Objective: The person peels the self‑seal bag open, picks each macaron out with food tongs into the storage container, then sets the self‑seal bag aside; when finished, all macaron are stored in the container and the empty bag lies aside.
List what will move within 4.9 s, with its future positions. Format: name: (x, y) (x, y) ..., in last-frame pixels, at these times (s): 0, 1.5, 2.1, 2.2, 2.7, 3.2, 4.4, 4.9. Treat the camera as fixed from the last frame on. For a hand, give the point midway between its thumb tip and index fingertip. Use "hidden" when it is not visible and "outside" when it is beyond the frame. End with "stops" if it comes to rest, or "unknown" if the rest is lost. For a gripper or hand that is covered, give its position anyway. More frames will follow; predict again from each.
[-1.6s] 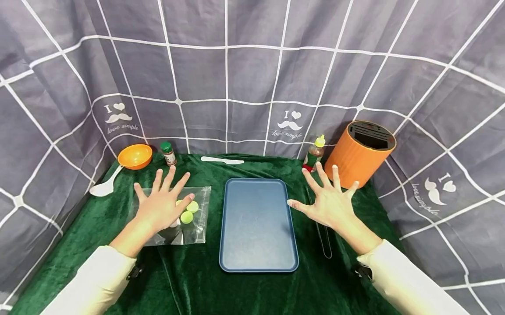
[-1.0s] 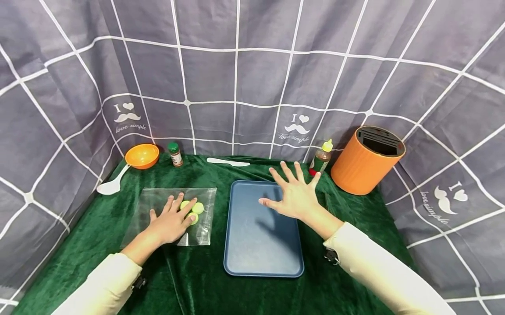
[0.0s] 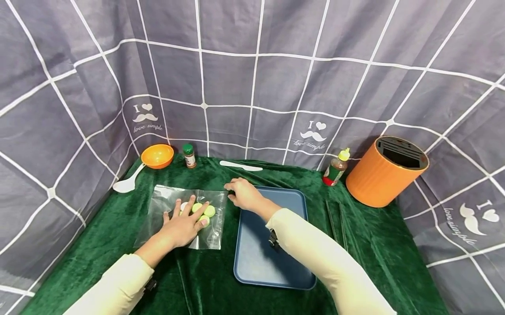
right hand: (228, 192) (230, 191) (233, 197) (233, 197) (227, 209) (225, 216) (225, 241) (226, 228)

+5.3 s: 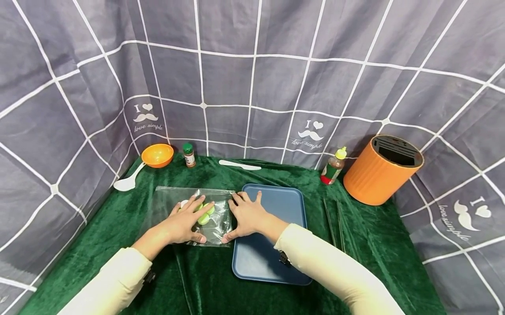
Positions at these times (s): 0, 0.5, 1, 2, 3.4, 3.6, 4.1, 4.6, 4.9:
metal food tongs: (335, 227) (335, 227) (335, 227) (335, 227) (337, 231) (329, 221) (289, 208) (262, 212) (249, 213)
left hand: (214, 221) (197, 214) (183, 213) (185, 214) unknown
right hand: (227, 219) (228, 221) (228, 221) (268, 209) (336, 228) (329, 218) (292, 209) (264, 214) (251, 214)

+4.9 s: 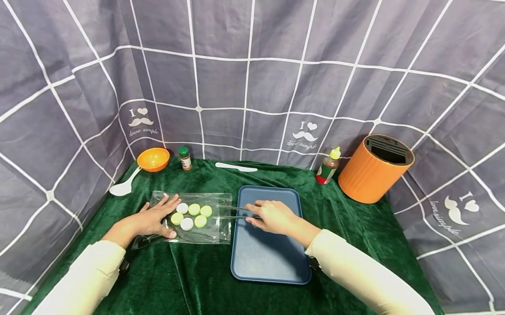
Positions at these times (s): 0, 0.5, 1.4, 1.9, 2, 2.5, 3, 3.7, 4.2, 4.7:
metal food tongs: (246, 214) (238, 211) (259, 205) (278, 202) (279, 202) (280, 203) (277, 201) (246, 217) (233, 220) (236, 217)
green macaron: (206, 211) (206, 210) (227, 201) (248, 193) stops
right hand: (248, 215) (239, 213) (259, 207) (278, 203) (279, 204) (279, 205) (277, 203) (247, 218) (235, 221) (239, 219)

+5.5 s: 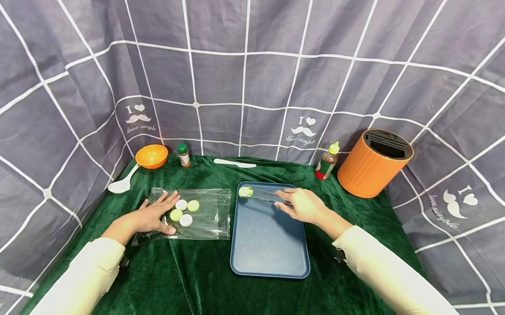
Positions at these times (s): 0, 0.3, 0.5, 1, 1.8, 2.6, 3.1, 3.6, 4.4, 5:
metal food tongs: (275, 197) (287, 195) (289, 197) (289, 199) (289, 196) (253, 204) (230, 206) (224, 206) (247, 202) (283, 196)
green macaron: (245, 192) (255, 188) (259, 190) stops
green macaron: (193, 206) (193, 206) (193, 206) (193, 206) (193, 206) (193, 206) (193, 206) (193, 205) (215, 200) (252, 189)
right hand: (276, 200) (287, 198) (291, 199) (291, 202) (290, 199) (254, 207) (231, 208) (226, 208) (247, 204) (283, 199)

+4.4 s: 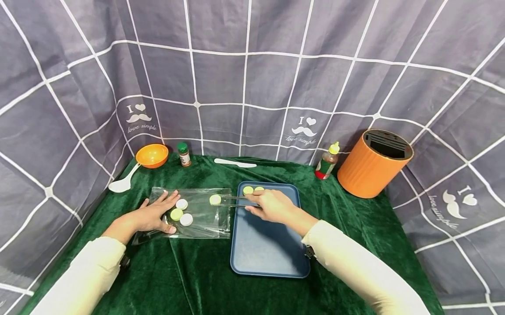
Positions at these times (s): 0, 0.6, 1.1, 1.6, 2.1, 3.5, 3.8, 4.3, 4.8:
metal food tongs: (247, 201) (283, 195) (301, 198) (301, 200) (299, 197) (232, 216) (224, 217) stops
green macaron: (215, 199) (252, 189) (272, 191) stops
right hand: (248, 204) (283, 199) (302, 201) (301, 203) (299, 200) (235, 216) (228, 218) stops

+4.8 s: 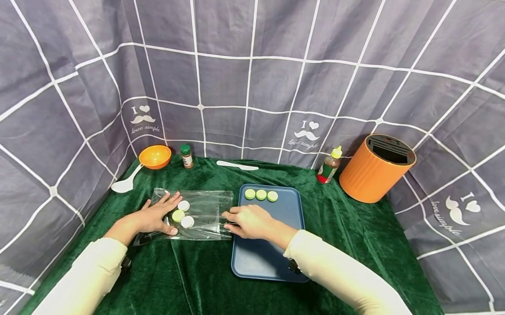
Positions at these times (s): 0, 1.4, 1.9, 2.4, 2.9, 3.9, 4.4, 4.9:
metal food tongs: (223, 220) (279, 210) (283, 212) (283, 214) (279, 209) (226, 208) (218, 207) (217, 207)
white macaron: (188, 222) (245, 202) (250, 205) (250, 205) (250, 205) hidden hidden hidden
right hand: (227, 222) (281, 213) (285, 216) (286, 216) (281, 213) (229, 211) (220, 209) (219, 210)

